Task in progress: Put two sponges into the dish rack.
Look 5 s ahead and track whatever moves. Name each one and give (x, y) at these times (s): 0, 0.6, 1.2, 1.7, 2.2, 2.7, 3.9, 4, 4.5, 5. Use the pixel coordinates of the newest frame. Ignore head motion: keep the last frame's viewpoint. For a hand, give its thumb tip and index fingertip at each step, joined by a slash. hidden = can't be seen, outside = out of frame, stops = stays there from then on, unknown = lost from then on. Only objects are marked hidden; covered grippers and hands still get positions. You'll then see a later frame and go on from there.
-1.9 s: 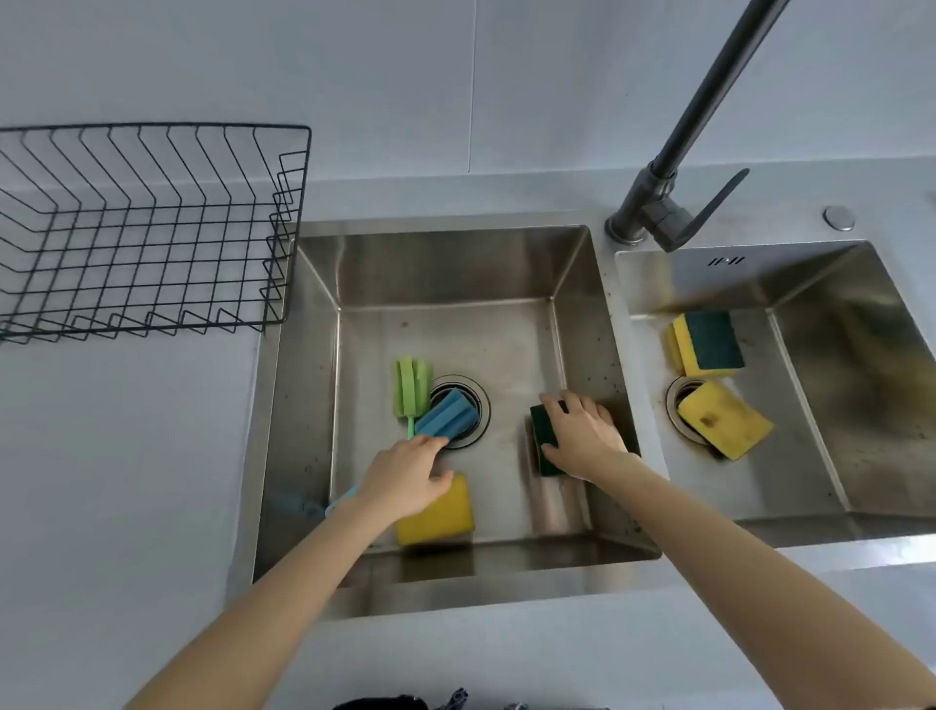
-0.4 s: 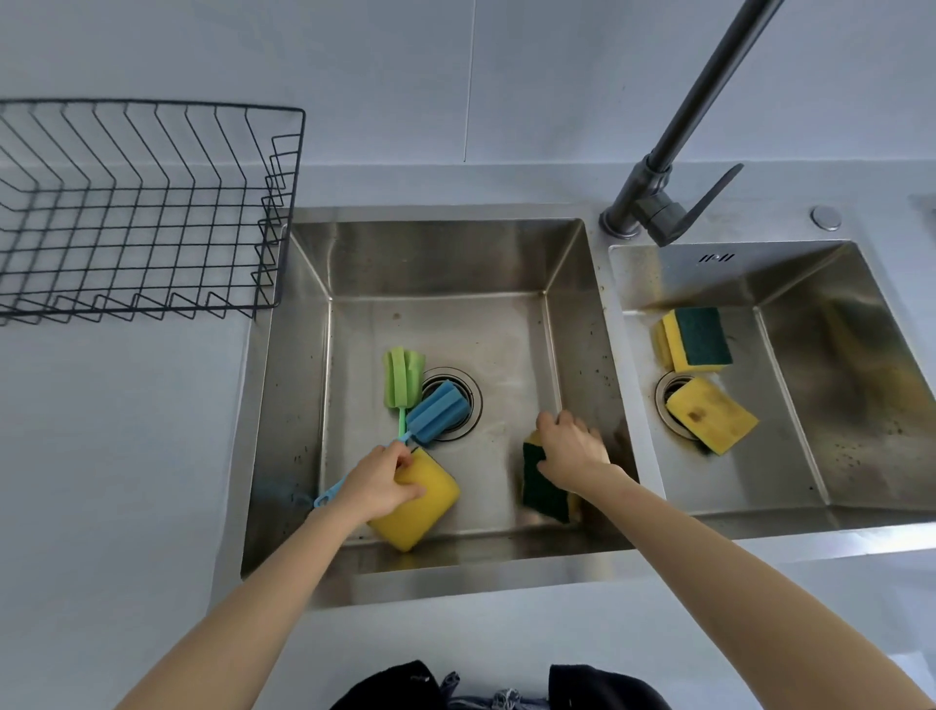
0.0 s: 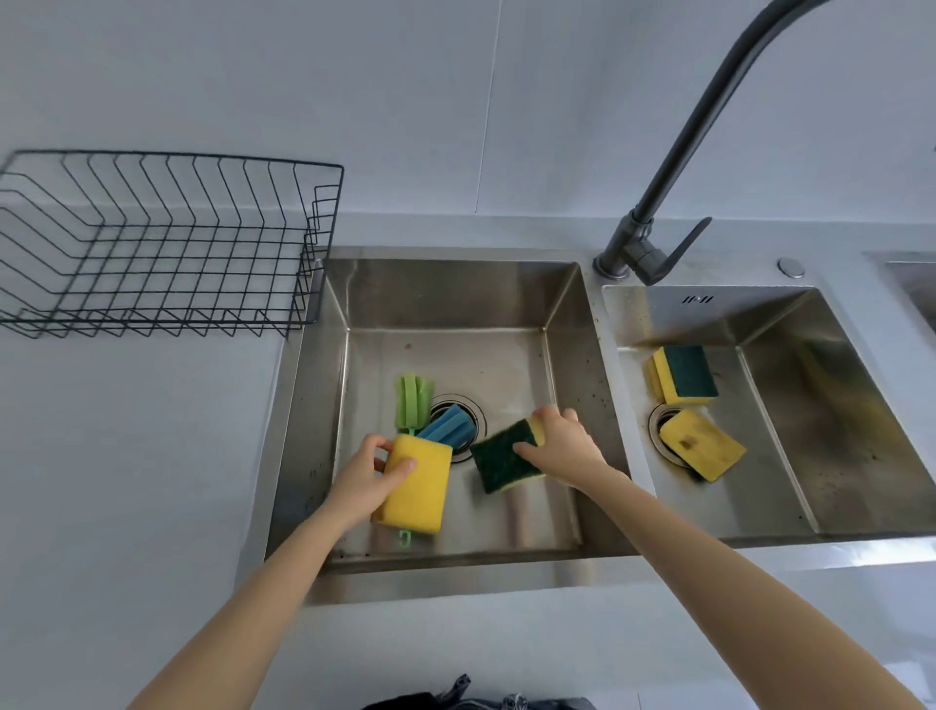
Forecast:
bright yellow sponge: (417, 485) (361, 463) (298, 455) (250, 374) (153, 266) (139, 217) (161, 238) (162, 239) (192, 230) (217, 227)
brownish sponge with green pad: (507, 454) (453, 427) (376, 427) (346, 340) (264, 224) (250, 203) (276, 230) (281, 231) (288, 237) (289, 238)
left hand: (414, 457)/(396, 445) (348, 428)/(334, 418) (284, 421)/(273, 407) (230, 342)/(216, 324) (125, 229)/(111, 220) (113, 189)/(104, 184) (133, 209)/(128, 207) (135, 211)/(129, 208) (172, 201)/(165, 202) (211, 221)/(188, 196)
right hand: (513, 439)/(533, 411) (452, 443)/(485, 433) (371, 450)/(391, 442) (359, 348)/(353, 360) (256, 211)/(281, 231) (229, 191)/(278, 183) (292, 314)/(279, 262) (298, 310)/(283, 262) (303, 296)/(291, 265) (307, 300)/(291, 268)

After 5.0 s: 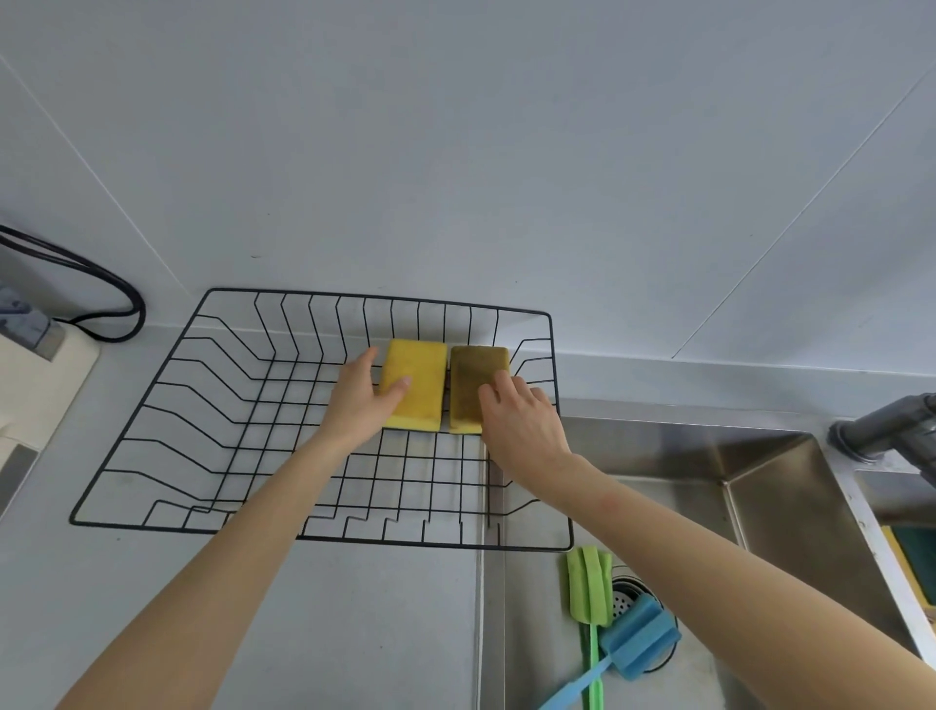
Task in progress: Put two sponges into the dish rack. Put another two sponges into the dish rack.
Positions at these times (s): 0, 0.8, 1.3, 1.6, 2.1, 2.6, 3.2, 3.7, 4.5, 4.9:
left hand: (412, 380)/(380, 342) (420, 413)/(410, 354) (424, 425)/(410, 355) (442, 437)/(426, 359) (551, 497)/(532, 402) (838, 628)/(801, 509) outside outside outside/(903, 578) outside/(899, 580)
right hand: (502, 470)/(493, 436) (509, 461)/(493, 419) (487, 421)/(482, 389) (507, 442)/(502, 383) (628, 518)/(639, 427) (898, 664)/(905, 556) outside outside outside outside

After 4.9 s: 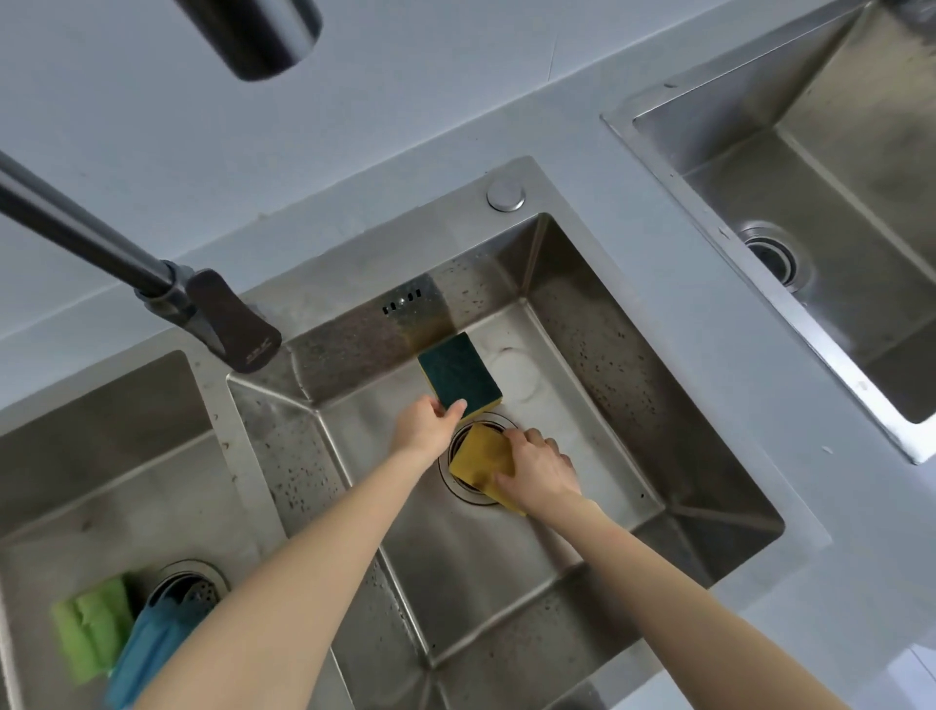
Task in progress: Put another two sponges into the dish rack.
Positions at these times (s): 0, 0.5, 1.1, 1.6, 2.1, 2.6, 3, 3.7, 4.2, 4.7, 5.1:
yellow sponge with green pad: (459, 376) (447, 379) (416, 409) (419, 440) (345, 496) (145, 601) outside outside outside outside outside
stained yellow sponge with green pad: (484, 464) (490, 467) (520, 444) (499, 444) (440, 498) (249, 586) outside outside outside outside outside
left hand: (460, 398)/(440, 409) (447, 402)/(434, 411) (409, 427)/(383, 423) (409, 475)/(389, 444) (329, 541)/(323, 505) (122, 660)/(145, 589) outside outside outside outside outside
right hand: (489, 469)/(505, 426) (491, 475)/(511, 431) (515, 442)/(559, 404) (503, 425)/(521, 397) (480, 478)/(446, 466) (280, 581)/(261, 589) outside outside outside outside outside

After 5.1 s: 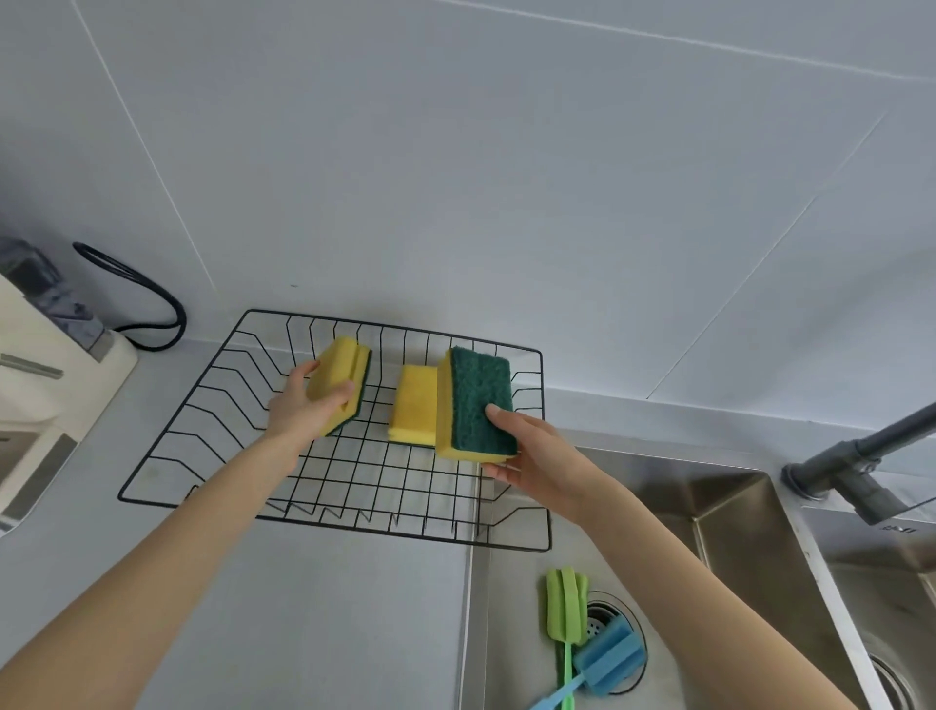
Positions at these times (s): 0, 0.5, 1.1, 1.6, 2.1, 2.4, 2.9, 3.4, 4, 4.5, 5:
yellow sponge with green pad: (339, 382) (356, 385) (372, 393) (371, 396) stops
stained yellow sponge with green pad: (475, 404) (475, 385) (466, 390) (431, 387) (302, 359) (293, 372) (307, 385) stops
left hand: (355, 384)/(320, 359) (376, 400)/(342, 361) (384, 408)/(361, 370) (362, 369)/(359, 353) (284, 333)/(279, 329) (279, 359)/(267, 342) (293, 380)/(280, 359) (327, 398)/(301, 353) (326, 389)/(294, 347) (400, 397)/(374, 334) (559, 504)/(541, 413)
right hand: (481, 410)/(467, 419) (464, 387)/(467, 393) (452, 386)/(471, 390) (415, 368)/(442, 378) (318, 355)/(324, 344) (310, 393)/(304, 357) (320, 406)/(318, 374) (354, 425)/(350, 369) (359, 429)/(361, 366) (421, 443)/(429, 370) (607, 521)/(616, 437)

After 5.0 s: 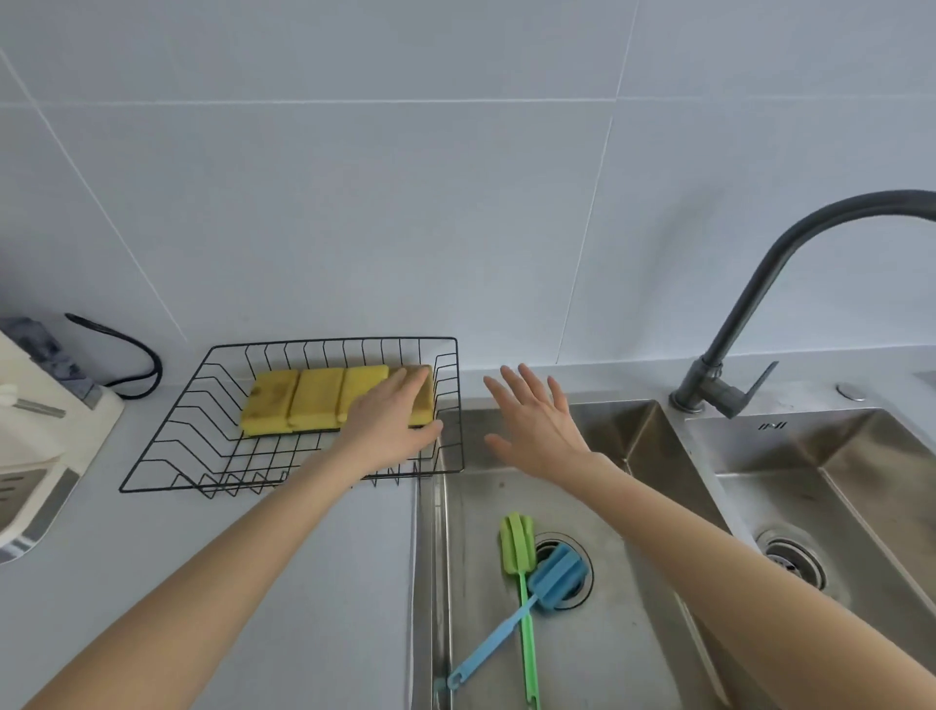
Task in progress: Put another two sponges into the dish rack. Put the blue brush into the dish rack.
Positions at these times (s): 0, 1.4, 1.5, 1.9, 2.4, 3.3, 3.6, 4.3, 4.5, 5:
blue sponge brush: (521, 612) (522, 614) (522, 615) (528, 617) (541, 590) (551, 515) (545, 509) (496, 431) (474, 404) (444, 406)
left hand: (446, 418)/(429, 362) (516, 624)/(502, 607) (514, 630)/(501, 621) (504, 631)/(503, 629) (529, 596)/(531, 589) (551, 578)/(532, 531) (536, 573)/(518, 524) (456, 462)/(453, 419) (425, 431)/(424, 392) (400, 427)/(399, 397)
right hand: (489, 429)/(489, 370) (567, 587)/(542, 543) (568, 586)/(541, 542) (592, 627)/(570, 584) (562, 610)/(544, 577) (554, 507)/(554, 505) (564, 475)/(557, 480) (576, 390)/(581, 383) (551, 373)/(554, 369) (506, 372)/(501, 369)

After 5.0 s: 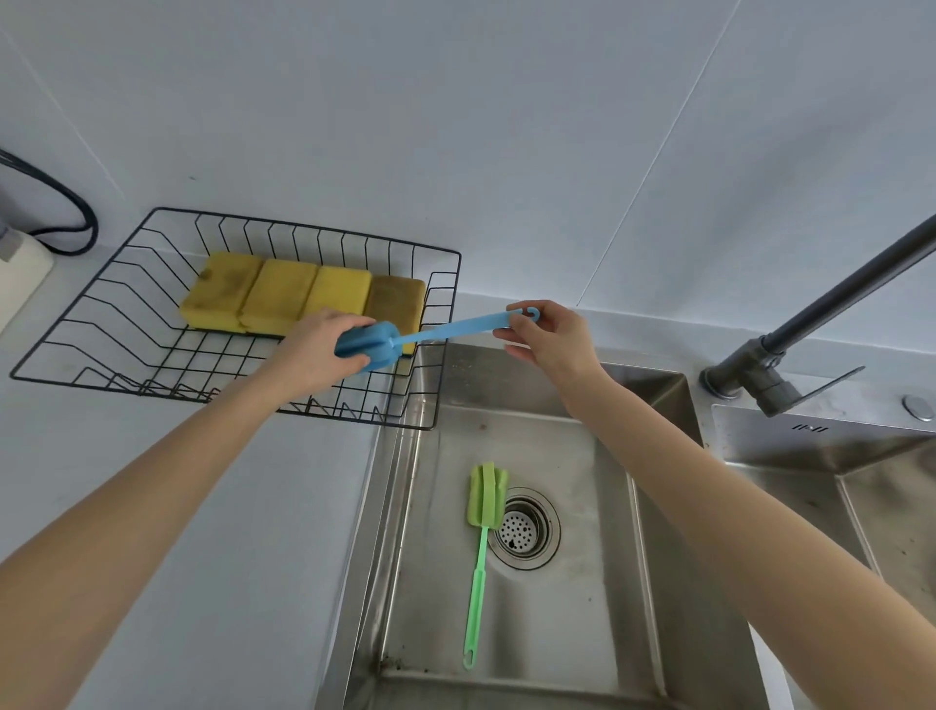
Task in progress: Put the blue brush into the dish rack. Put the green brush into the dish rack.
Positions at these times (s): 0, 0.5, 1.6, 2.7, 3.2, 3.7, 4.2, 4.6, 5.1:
green sponge brush: (481, 556) (481, 556) (481, 556) (481, 556) (489, 557) (491, 549) (514, 527) (538, 472) (562, 489)
left hand: (368, 356)/(375, 316) (366, 360)/(369, 322) (417, 339)/(425, 314) (483, 533)/(475, 511) (482, 582)/(463, 570) (485, 574)/(477, 565) (515, 562)/(507, 574) (550, 504)/(551, 509) (586, 513)/(582, 524)
right hand: (512, 315)/(506, 309) (498, 317)/(493, 311) (524, 363)/(530, 343) (511, 508)/(513, 497) (484, 507)/(509, 502) (505, 495)/(525, 499) (526, 464)/(542, 462) (566, 487)/(564, 477) (612, 548)/(598, 544)

